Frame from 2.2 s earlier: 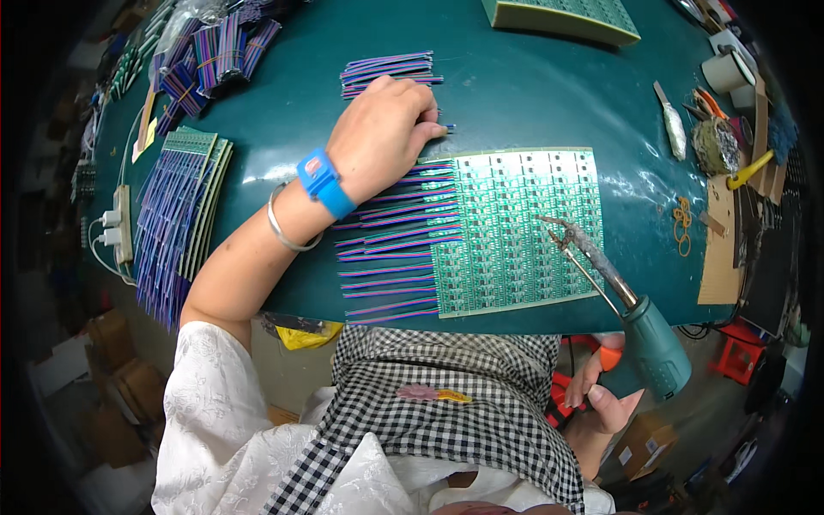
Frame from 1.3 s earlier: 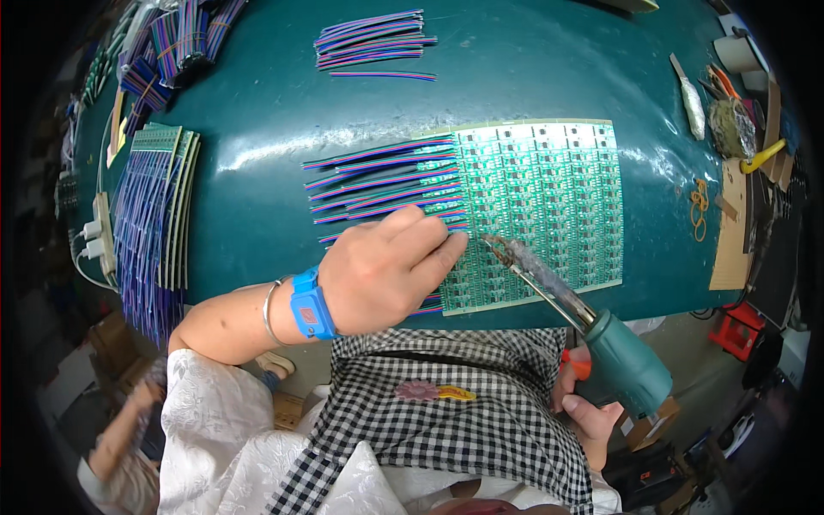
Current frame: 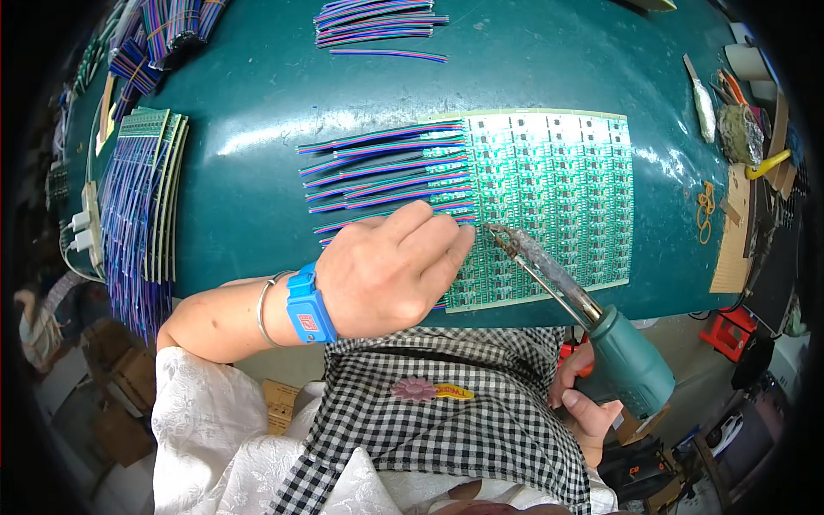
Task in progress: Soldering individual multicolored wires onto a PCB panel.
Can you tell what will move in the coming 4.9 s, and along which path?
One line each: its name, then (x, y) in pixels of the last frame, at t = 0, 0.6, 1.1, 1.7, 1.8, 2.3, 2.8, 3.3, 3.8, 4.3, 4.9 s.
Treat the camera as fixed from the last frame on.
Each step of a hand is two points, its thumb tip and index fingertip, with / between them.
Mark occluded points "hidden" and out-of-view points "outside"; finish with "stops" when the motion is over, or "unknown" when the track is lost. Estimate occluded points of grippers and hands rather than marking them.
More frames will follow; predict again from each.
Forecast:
teal soldering gun: (618, 340) (627, 341) (617, 341) (619, 343) (628, 340) (628, 340) (619, 341) (627, 344) (616, 345) (641, 340) (642, 339)
right hand: (561, 394)/(576, 361) (566, 399)/(582, 346) (560, 395)/(576, 356) (560, 395)/(579, 362) (568, 398)/(580, 357) (567, 405)/(584, 351) (566, 396)/(580, 353) (570, 400)/(583, 364) (563, 398)/(575, 367) (586, 394)/(595, 356) (583, 400)/(594, 347)

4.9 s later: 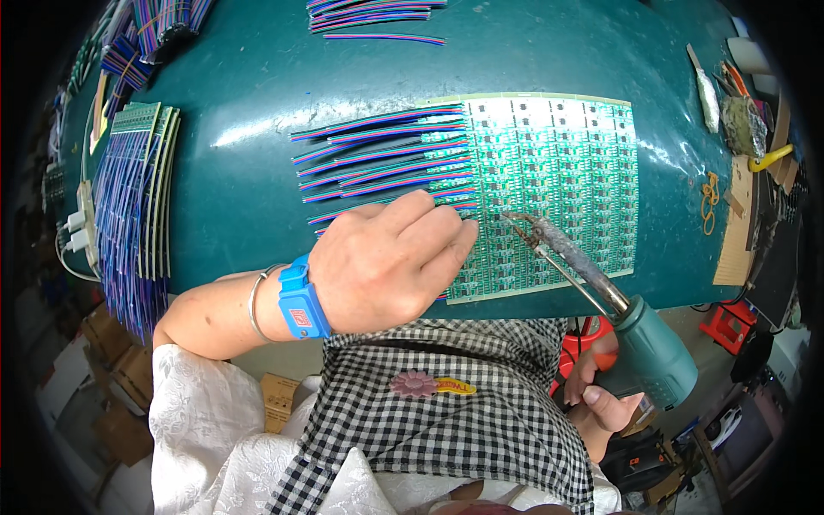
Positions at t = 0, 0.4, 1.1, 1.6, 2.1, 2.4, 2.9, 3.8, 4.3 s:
teal soldering gun: (646, 331) (668, 327) (765, 324) (748, 264) (742, 251) (744, 250) (744, 257) (743, 245) (741, 249)
multicolored ribbon wire: (385, 36) (385, 36) (385, 36) (385, 36) (385, 36) (385, 36) (385, 36) (434, 33) (439, 33)
left hand: (422, 262)/(464, 225) (423, 259)/(463, 225) (415, 193)/(408, 186) (414, 124)/(393, 121) (408, 120)/(391, 106) (403, 113)/(384, 105) (381, 63)/(377, 49) (431, 39)/(419, 33) (439, 23)/(436, 13)
right hand: (587, 392)/(597, 338) (609, 396)/(617, 329) (731, 351)/(746, 299) (712, 277)/(720, 238) (702, 269)/(713, 229) (703, 272)/(716, 229) (703, 276)/(717, 232) (703, 259)/(715, 225) (705, 261)/(717, 227)

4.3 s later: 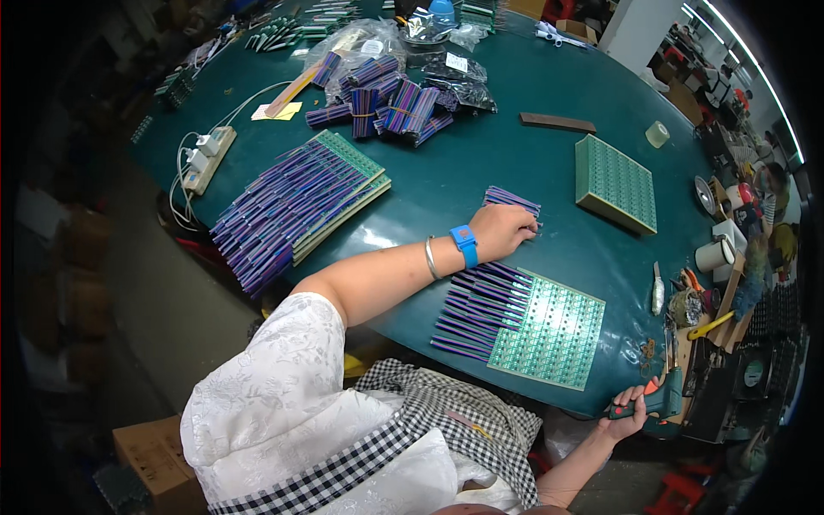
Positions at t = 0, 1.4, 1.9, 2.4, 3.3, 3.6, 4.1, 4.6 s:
teal soldering gun: (672, 384) (671, 384) (674, 386) (670, 385) (671, 378) (656, 389) (624, 350) (591, 415)
multicolored ribbon wire: (530, 238) (531, 224) (522, 225) (536, 244) (511, 323) (510, 327) (522, 315) (518, 321)
left hand: (532, 233)/(532, 227) (527, 222)/(528, 217) (516, 220)/(519, 212) (526, 243)/(537, 239) (488, 330)/(508, 330) (485, 334)/(510, 333) (499, 324)/(522, 320) (494, 330)/(517, 327)
right hand: (642, 394)/(655, 375) (641, 396)/(653, 375) (642, 397)/(655, 375) (640, 397)/(652, 374) (640, 404)/(649, 373) (620, 425)/(631, 388) (584, 384)/(595, 350) (553, 446)/(563, 414)

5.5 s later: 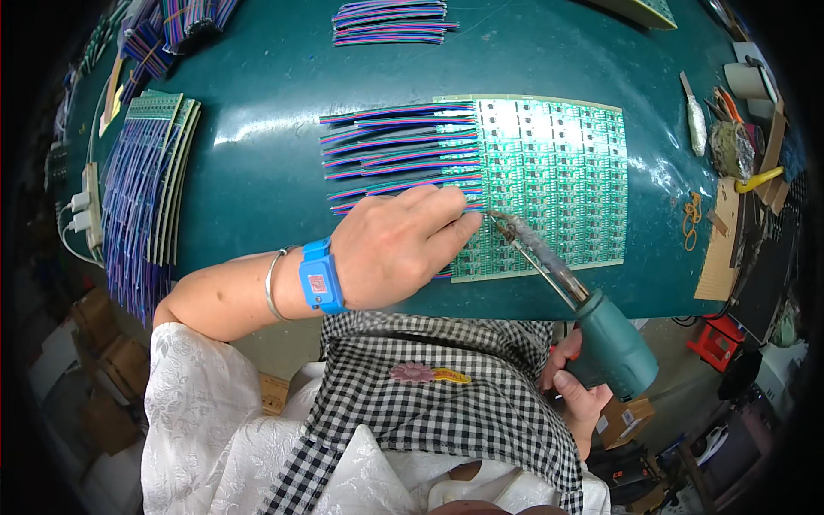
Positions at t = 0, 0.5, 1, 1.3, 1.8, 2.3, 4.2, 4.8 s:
teal soldering gun: (605, 324) (613, 324) (610, 323) (622, 325) (613, 329) (627, 327) (614, 334) (614, 335)

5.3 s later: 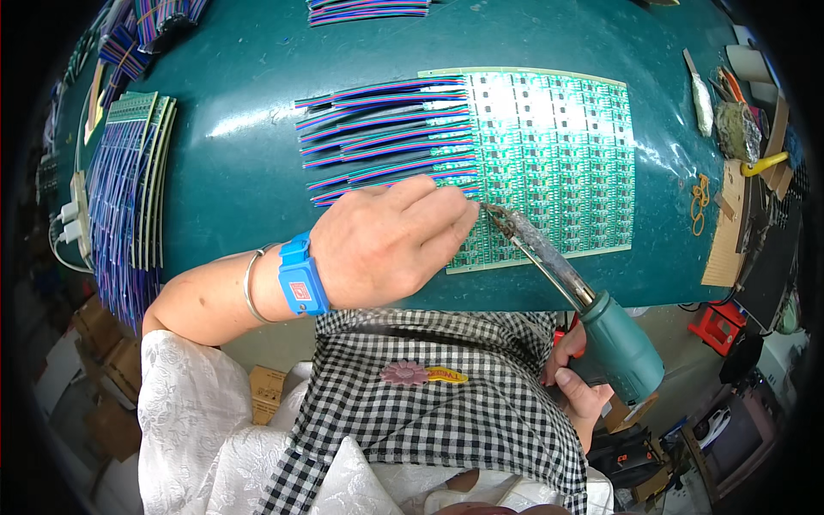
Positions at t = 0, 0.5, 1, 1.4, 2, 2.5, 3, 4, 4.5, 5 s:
teal soldering gun: (612, 326) (618, 324) (629, 322) (634, 324) (731, 322) (775, 313) (788, 301) (716, 304) (698, 299) (640, 339)
multicolored ribbon wire: hidden hidden hidden hidden hidden hidden hidden hidden (410, 1) (480, 185)
multicolored ribbon wire: hidden hidden hidden hidden hidden hidden hidden (402, 23) (387, 32) (387, 32)
left hand: (426, 243)/(470, 208) (422, 245)/(468, 208) (424, 245)/(467, 208) (426, 243)/(470, 208) (418, 246)/(447, 215) (421, 241)/(435, 222) (353, 46)/(354, 38) (388, 17)/(379, 7) (396, 7)/outside (440, 209)/(486, 194)
right hand: (552, 375)/(567, 345) (561, 373)/(577, 328) (568, 377)/(582, 323) (573, 379)/(586, 324) (675, 362)/(699, 306) (737, 329)/(755, 287) (744, 312)/(761, 285) (650, 346)/(677, 295) (633, 344)/(660, 290) (578, 387)/(603, 330)

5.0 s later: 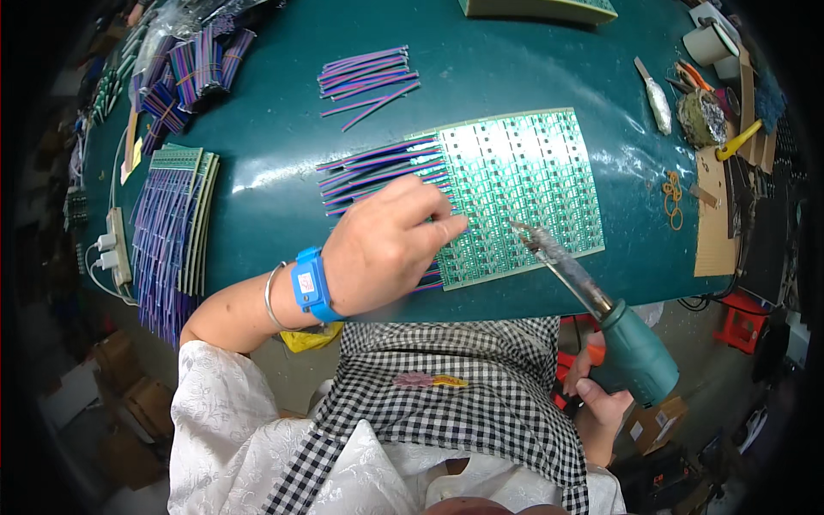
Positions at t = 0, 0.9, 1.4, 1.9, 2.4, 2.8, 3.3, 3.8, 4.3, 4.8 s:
teal soldering gun: (628, 333) (598, 334) (601, 334) (600, 336) (615, 329) (603, 338) (615, 337) (599, 344) (613, 337) (657, 306)
multicolored ribbon wire: (458, 216) (459, 237) (461, 237) (462, 236) (462, 237) (463, 237) (463, 239) (462, 240) (463, 240) (414, 252)
left hand: (431, 238)/(462, 222) (430, 267)/(458, 246) (429, 274)/(459, 244) (428, 276)/(458, 244) (428, 276)/(458, 246) (426, 277)/(458, 246) (426, 282)/(458, 247) (426, 281)/(458, 248) (426, 284)/(458, 248) (407, 223)/(410, 201)
right hand: (576, 386)/(592, 330) (552, 386)/(564, 343) (550, 384)/(564, 344) (551, 379)/(564, 358) (564, 380)/(574, 349) (552, 383)/(569, 354) (563, 384)/(576, 351) (549, 384)/(566, 361) (562, 386)/(577, 336) (605, 364)/(616, 307)

